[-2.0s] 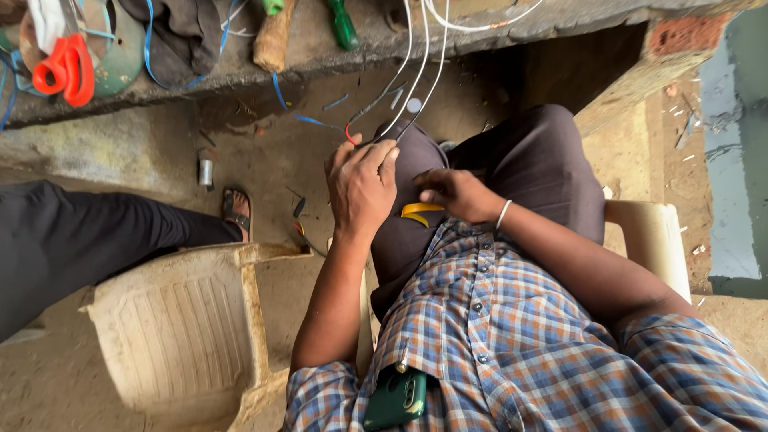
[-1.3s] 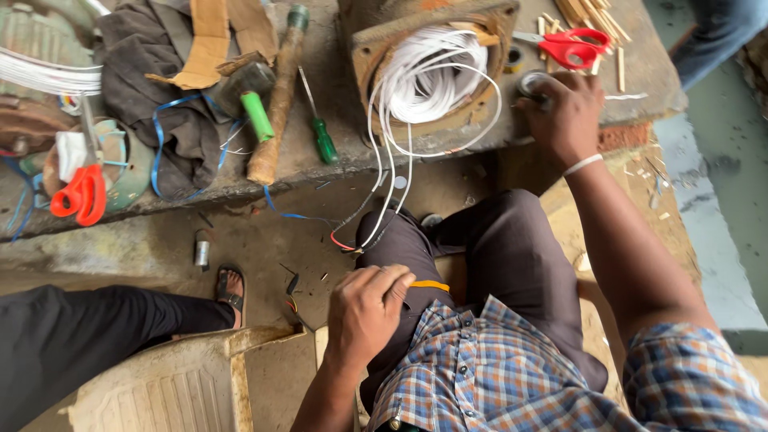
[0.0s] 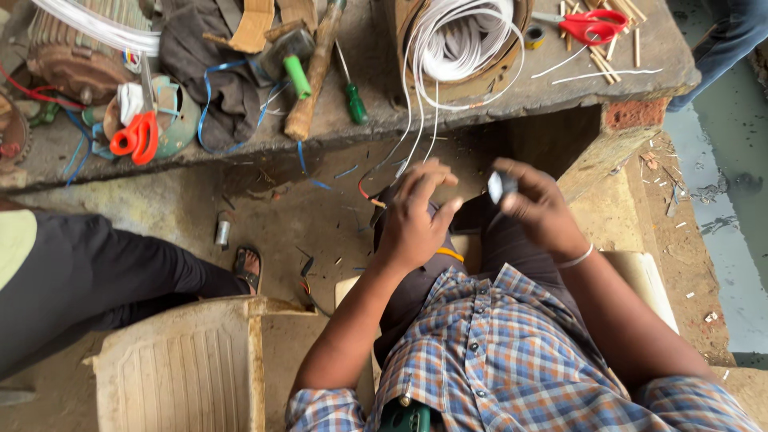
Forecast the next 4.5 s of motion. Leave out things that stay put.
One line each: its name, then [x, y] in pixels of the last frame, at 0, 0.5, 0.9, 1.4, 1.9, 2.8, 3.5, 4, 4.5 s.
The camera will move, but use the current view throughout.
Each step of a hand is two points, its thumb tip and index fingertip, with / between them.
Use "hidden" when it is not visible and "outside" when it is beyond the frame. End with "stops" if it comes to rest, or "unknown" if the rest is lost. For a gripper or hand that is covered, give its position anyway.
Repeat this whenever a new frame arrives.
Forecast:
black electrical tape roll: [502, 187] [464, 132] [462, 124] [464, 138] [468, 142] [473, 112] [476, 122] [470, 123] [480, 99]
white motor lead wire: [506, 86] [514, 91] [515, 94] [514, 95] [519, 92] [528, 81] [526, 86] [526, 83] [535, 87]
left hand: [456, 200]/[449, 180] [444, 121]/[460, 107] [444, 129]/[462, 98] [443, 132]/[466, 113] [449, 126]/[455, 111] [452, 119]/[459, 113] [463, 118]/[461, 121] [465, 114]/[462, 116] [469, 122]/[466, 122]
right hand: [501, 202]/[493, 164] [462, 144]/[466, 110] [458, 144]/[465, 98] [461, 156]/[465, 111] [472, 165]/[469, 122] [474, 146]/[482, 100] [463, 145]/[473, 114] [473, 123]/[477, 101] [478, 127]/[494, 85]

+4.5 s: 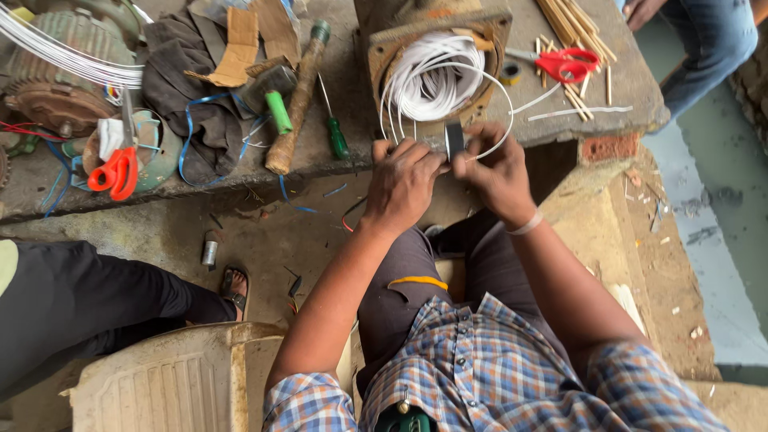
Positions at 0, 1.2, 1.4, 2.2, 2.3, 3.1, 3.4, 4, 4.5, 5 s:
black electrical tape roll: [455, 140] [459, 176] [456, 141] [455, 170] [455, 173] [465, 171] [463, 147] [463, 160] [469, 170] [462, 177]
right hand: [453, 168]/[469, 127] [462, 202]/[460, 154] [456, 172]/[470, 140] [452, 168]/[460, 151] [452, 199]/[453, 160] [461, 194]/[463, 162] [466, 157]/[475, 134] [470, 187]/[465, 142] [469, 192]/[467, 162] [454, 199]/[456, 163]

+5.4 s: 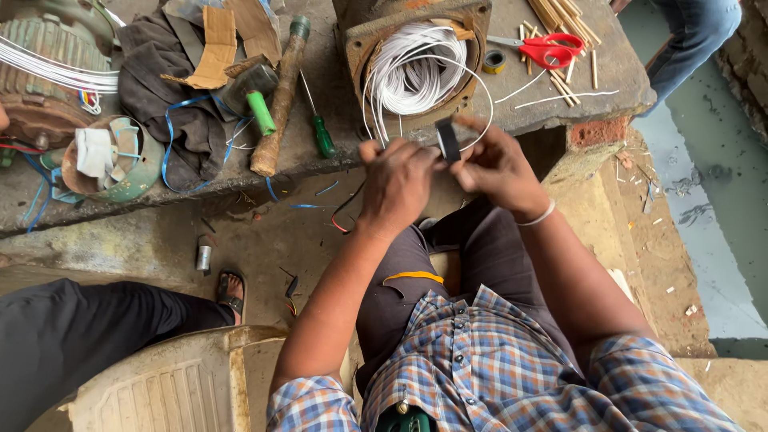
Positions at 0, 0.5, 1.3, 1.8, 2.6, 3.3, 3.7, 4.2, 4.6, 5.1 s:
black electrical tape roll: [448, 140] [459, 156] [465, 158] [467, 164] [473, 158] [477, 160] [469, 132] [459, 142] [477, 160] [468, 152]
left hand: [438, 157]/[439, 150] [440, 154]/[439, 158] [443, 150]/[442, 148] [451, 156]/[448, 157] [455, 156]/[453, 157] [459, 157]/[454, 156] [457, 161]/[455, 158] [456, 156]/[454, 152] [458, 160]/[457, 156] [455, 160]/[458, 159]
right hand: [460, 179]/[454, 125] [449, 179]/[452, 149] [468, 184]/[462, 142] [459, 182]/[462, 149] [460, 183]/[467, 150] [464, 188]/[468, 152] [465, 140]/[466, 116] [482, 175]/[466, 126] [465, 181]/[469, 147] [464, 167]/[464, 145]

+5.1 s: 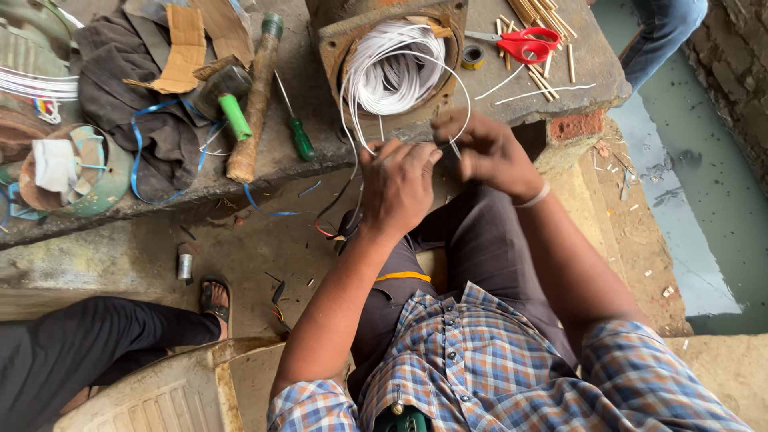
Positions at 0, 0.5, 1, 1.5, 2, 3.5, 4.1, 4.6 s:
black electrical tape roll: [449, 149] [441, 129] [466, 154] [462, 156] [441, 132] [455, 127] [444, 144] [470, 140]
white motor lead wire: [467, 118] [474, 118] [466, 117] [470, 119] [466, 117] [472, 124] [463, 123] [463, 99]
left hand: [436, 157]/[439, 156] [438, 158]/[439, 156] [435, 154]/[437, 148] [439, 158]/[440, 151] [441, 152]/[438, 152] [446, 163]/[443, 165] [441, 159]/[442, 154] [457, 140]/[448, 121]
right hand: [445, 164]/[444, 142] [450, 151]/[445, 114] [459, 182]/[451, 140] [452, 174]/[452, 144] [444, 148]/[448, 116] [449, 140]/[446, 115] [464, 164]/[443, 132] [477, 158]/[491, 110]

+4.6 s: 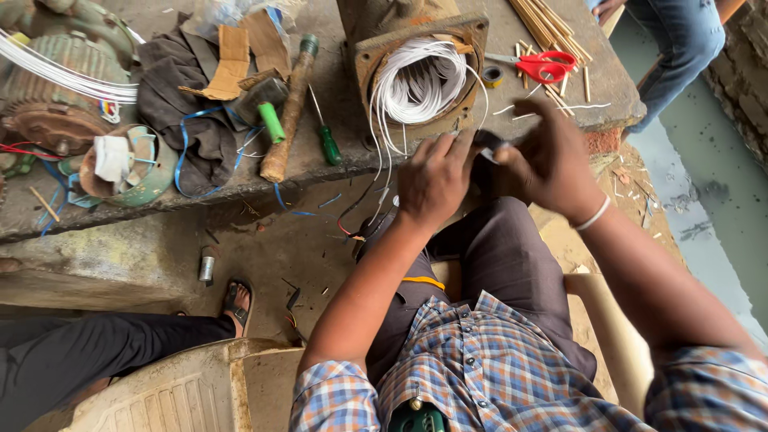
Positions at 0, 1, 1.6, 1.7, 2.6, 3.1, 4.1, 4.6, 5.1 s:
black electrical tape roll: [491, 146] [500, 94] [513, 91] [512, 95] stops
yellow tape strip: [422, 281] [422, 281] [422, 281] [422, 281] [438, 277] [446, 275] [442, 270] [442, 259] [469, 247]
white motor lead wire: [485, 112] [489, 74] [480, 125] stops
left hand: [478, 146]/[470, 129] [471, 142]/[478, 135] [452, 168]/[454, 146] [449, 178]/[453, 157] [399, 280]/[388, 268] [452, 282]/[439, 238] [444, 265]/[435, 263] [447, 249]/[437, 251] [456, 240]/[450, 234]
right hand: [497, 163]/[511, 118] [506, 145]/[487, 124] [499, 104]/[505, 91] [499, 105]/[505, 86] [402, 294]/[397, 279] [447, 269]/[455, 266] [443, 272]/[452, 271] [442, 320]/[438, 316] [508, 228]/[491, 226]

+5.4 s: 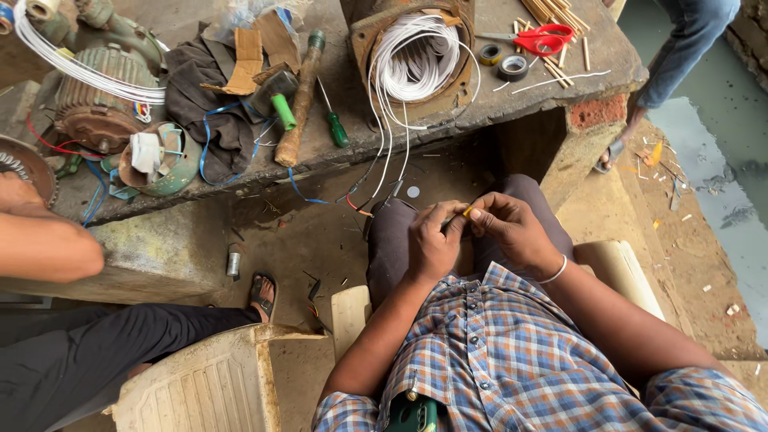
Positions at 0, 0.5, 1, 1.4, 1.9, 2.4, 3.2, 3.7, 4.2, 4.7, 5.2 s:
yellow tape strip: [468, 211] [461, 218] [460, 187] [440, 144] [433, 134] [427, 134] [429, 116] [431, 103] [428, 134] [443, 156] [455, 140]
white motor lead wire: [476, 90] [476, 90] [476, 90] [481, 93] [490, 103] [491, 101] [492, 106] [490, 83] [488, 82] [497, 105] [486, 84]
left hand: [465, 213]/[459, 206] [459, 213]/[455, 210] [449, 173]/[449, 163] [417, 143]/[424, 122] [417, 145]/[427, 118] [422, 143]/[430, 120] [429, 147]/[438, 128] [424, 142]/[432, 130] [435, 140]/[438, 131] [429, 147]/[438, 131] [423, 143]/[435, 128]
right hand: [477, 211]/[472, 212] [467, 223]/[470, 212] [467, 189]/[465, 186] [451, 148]/[451, 147] [449, 143]/[448, 138] [441, 150]/[441, 142] [450, 146]/[453, 146] [452, 121]/[449, 133] [469, 130]/[463, 141] [451, 158]/[449, 156] [470, 155]/[468, 161]

